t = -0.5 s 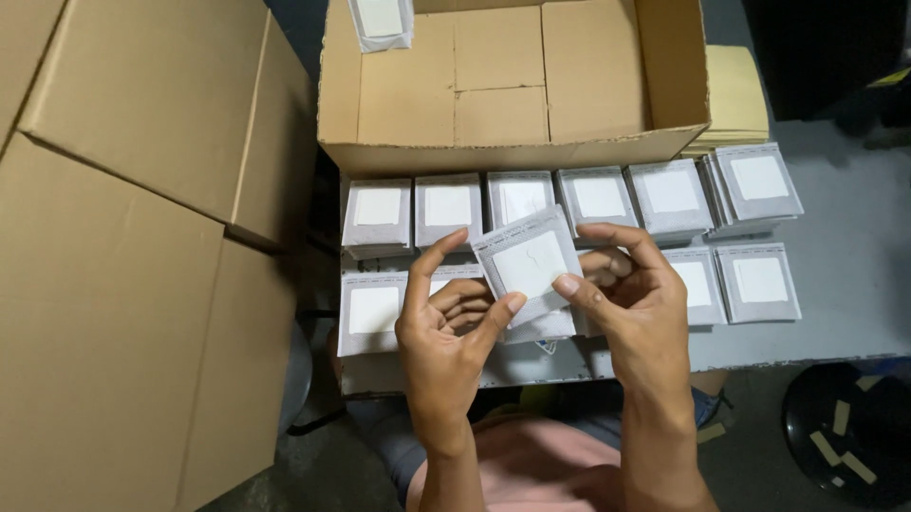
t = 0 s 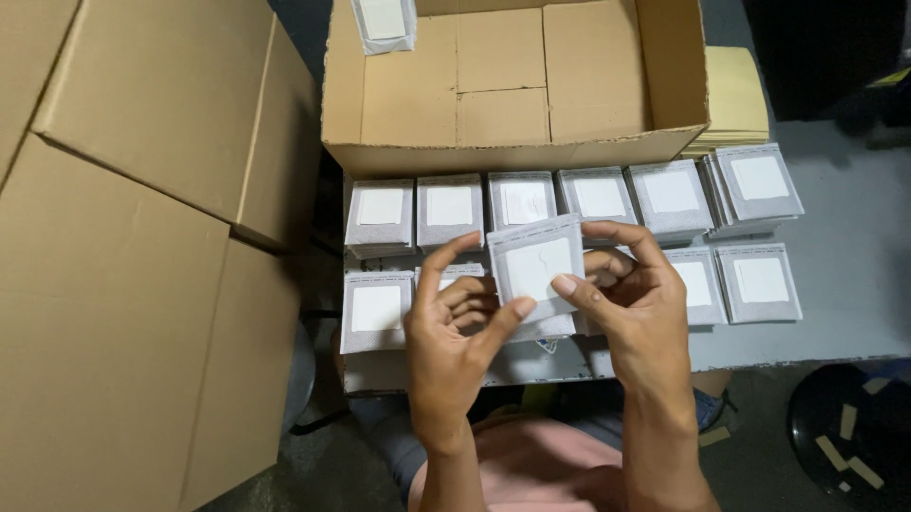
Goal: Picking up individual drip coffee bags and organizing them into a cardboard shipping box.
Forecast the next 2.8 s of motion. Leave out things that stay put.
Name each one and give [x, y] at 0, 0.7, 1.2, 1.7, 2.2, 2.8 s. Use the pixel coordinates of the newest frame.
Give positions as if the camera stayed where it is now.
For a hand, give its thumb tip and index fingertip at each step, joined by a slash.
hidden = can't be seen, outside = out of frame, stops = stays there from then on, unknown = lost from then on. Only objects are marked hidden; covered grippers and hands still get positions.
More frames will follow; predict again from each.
white drip coffee bag: [539, 269] [562, 249] [578, 237] [764, 234] [703, 277] [698, 285]
left hand: [527, 304]/[477, 242] [544, 299]/[539, 317] [544, 295]/[536, 314] [542, 283]/[534, 277] [570, 294]/[556, 271] [569, 300]/[556, 271]
right hand: [560, 280]/[584, 228] [579, 268]/[619, 222] [593, 261]/[635, 211] [783, 248]/[851, 215] [723, 289]/[750, 246] [705, 294]/[740, 260]

